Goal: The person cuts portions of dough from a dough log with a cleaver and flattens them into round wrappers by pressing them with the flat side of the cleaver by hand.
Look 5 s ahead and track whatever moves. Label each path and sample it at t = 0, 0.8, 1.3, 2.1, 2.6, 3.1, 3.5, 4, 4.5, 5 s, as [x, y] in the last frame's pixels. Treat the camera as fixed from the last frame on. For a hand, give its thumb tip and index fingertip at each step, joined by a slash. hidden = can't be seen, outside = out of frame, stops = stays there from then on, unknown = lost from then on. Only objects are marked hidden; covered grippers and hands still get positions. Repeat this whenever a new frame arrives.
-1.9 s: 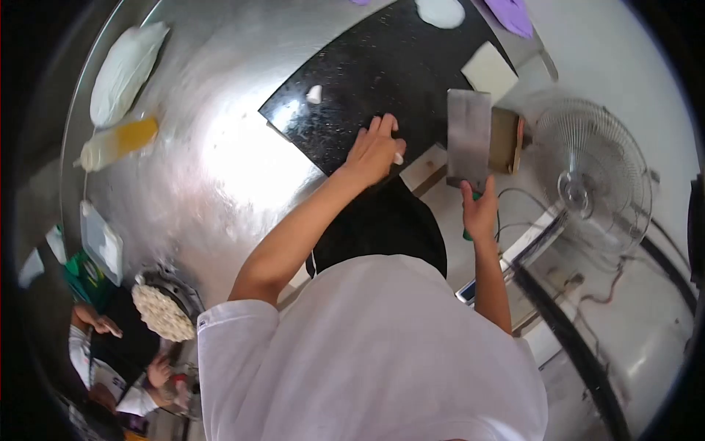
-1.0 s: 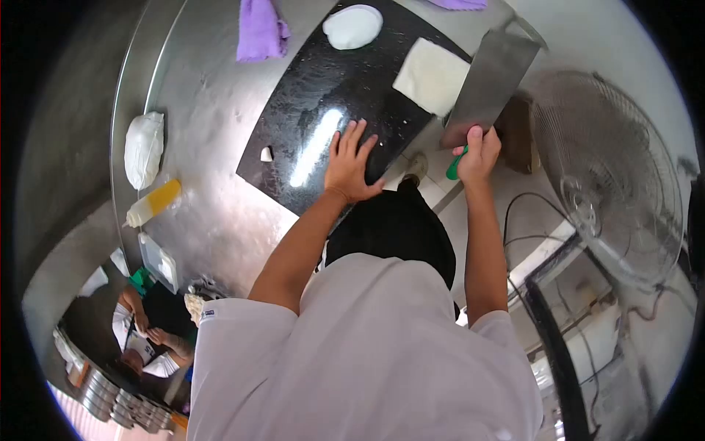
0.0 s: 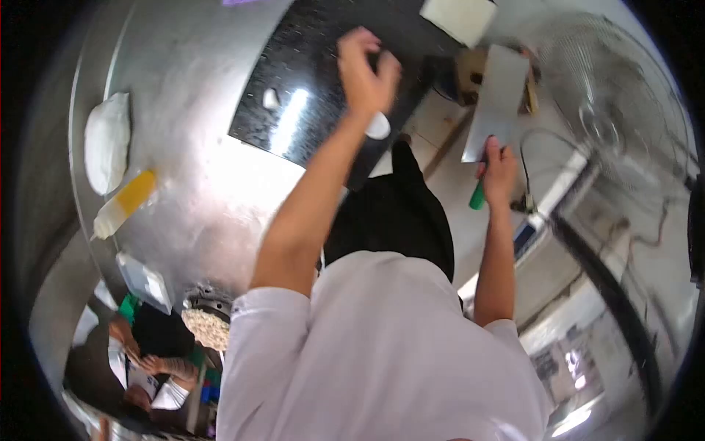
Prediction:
cleaver with green handle: [496, 107] [383, 113] [379, 115] [382, 128] [391, 120] [399, 108] [397, 106] [402, 93] [410, 78] [396, 98]
left hand: [407, 62]/[384, 37] [412, 104]/[401, 47] [412, 121]/[421, 65] [408, 144]/[429, 91] [422, 132]/[436, 77] [429, 109]/[430, 54] [427, 106]/[427, 49] [434, 92]/[430, 35] [438, 81]/[433, 25] [417, 101]/[436, 48]
right hand: [490, 130]/[486, 151] [404, 151]/[421, 119] [389, 160]/[412, 130] [385, 170]/[411, 146] [407, 164]/[424, 133] [421, 147]/[432, 110] [420, 142]/[426, 103] [423, 132]/[429, 94] [433, 116]/[440, 74] [412, 130]/[425, 93]

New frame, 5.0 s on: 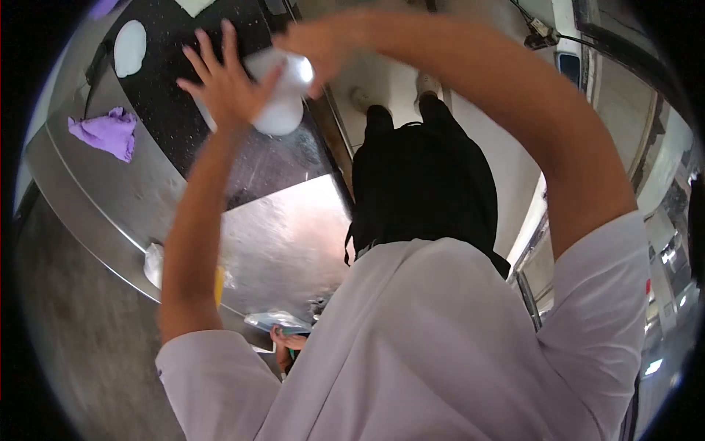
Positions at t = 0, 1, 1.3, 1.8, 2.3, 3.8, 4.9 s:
cleaver with green handle: [262, 84] [294, 42] [376, 148] [251, 56] [303, 113] [196, 120] [365, 22]
white dough portion: [279, 111] [279, 111] [274, 121] [259, 139] [183, 106] [130, 54] [130, 54]
white dough portion: [207, 179] [207, 179] hidden hidden hidden [202, 189] [264, 125]
left hand: [287, 58]/[230, 16] [269, 106]/[284, 73] [260, 98]/[272, 81] [240, 119]/[241, 111] [186, 123]/[175, 100] [206, 182]/[195, 183] [273, 132]/[268, 119]
right hand: [312, 85]/[286, 42] [322, 75]/[324, 49] [410, 175]/[417, 151] [299, 77]/[300, 49] [349, 119]/[345, 92] [226, 110]/[223, 87] [421, 52]/[432, 39]

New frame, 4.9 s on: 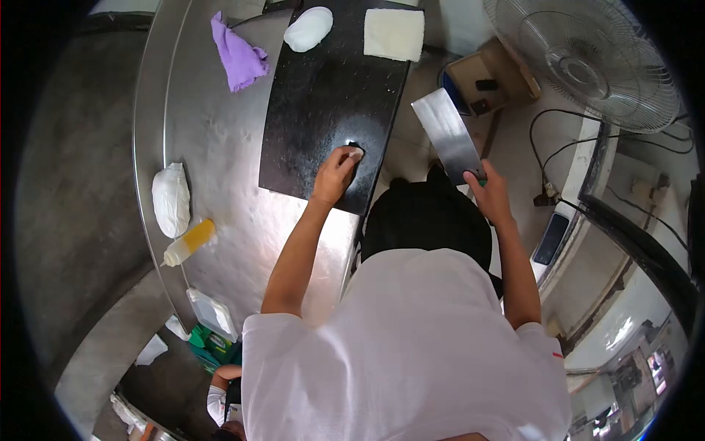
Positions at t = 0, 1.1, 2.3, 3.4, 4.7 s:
cleaver with green handle: [448, 137] [429, 130] [405, 32] [442, 153] [353, 122]
left hand: [354, 162]/[359, 152] [353, 152]/[343, 140] [398, 133]/[374, 107] [326, 110]/[315, 98] [384, 124]/[373, 76]
right hand: [466, 170]/[476, 167] [450, 160]/[461, 158] [416, 40]/[431, 52] [441, 194]/[457, 189] [373, 163]/[389, 133]

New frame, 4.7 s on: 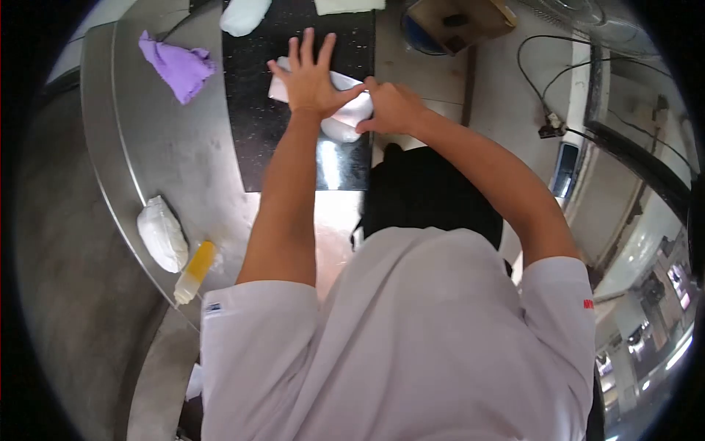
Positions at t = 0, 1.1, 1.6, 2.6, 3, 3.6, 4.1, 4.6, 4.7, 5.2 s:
cleaver with green handle: [327, 93] [344, 113] [349, 114] [351, 101] [342, 83] [354, 97] [350, 79] [334, 82] [337, 69] [331, 56]
left hand: [363, 87]/[336, 37] [377, 101]/[357, 50] [380, 99]/[353, 50] [378, 81]/[339, 36] [374, 66]/[331, 23] [386, 73]/[347, 27] [386, 61]/[343, 17] [365, 79]/[352, 24] [366, 61]/[359, 11] [361, 59]/[350, 2]
right hand: [362, 132]/[371, 94] [375, 154]/[382, 113] [389, 144]/[389, 105] [395, 120]/[386, 82] [393, 102]/[381, 63] [398, 112]/[387, 74] [399, 92]/[385, 57] [375, 114]/[376, 76] [371, 100]/[377, 64] [369, 95]/[378, 53]

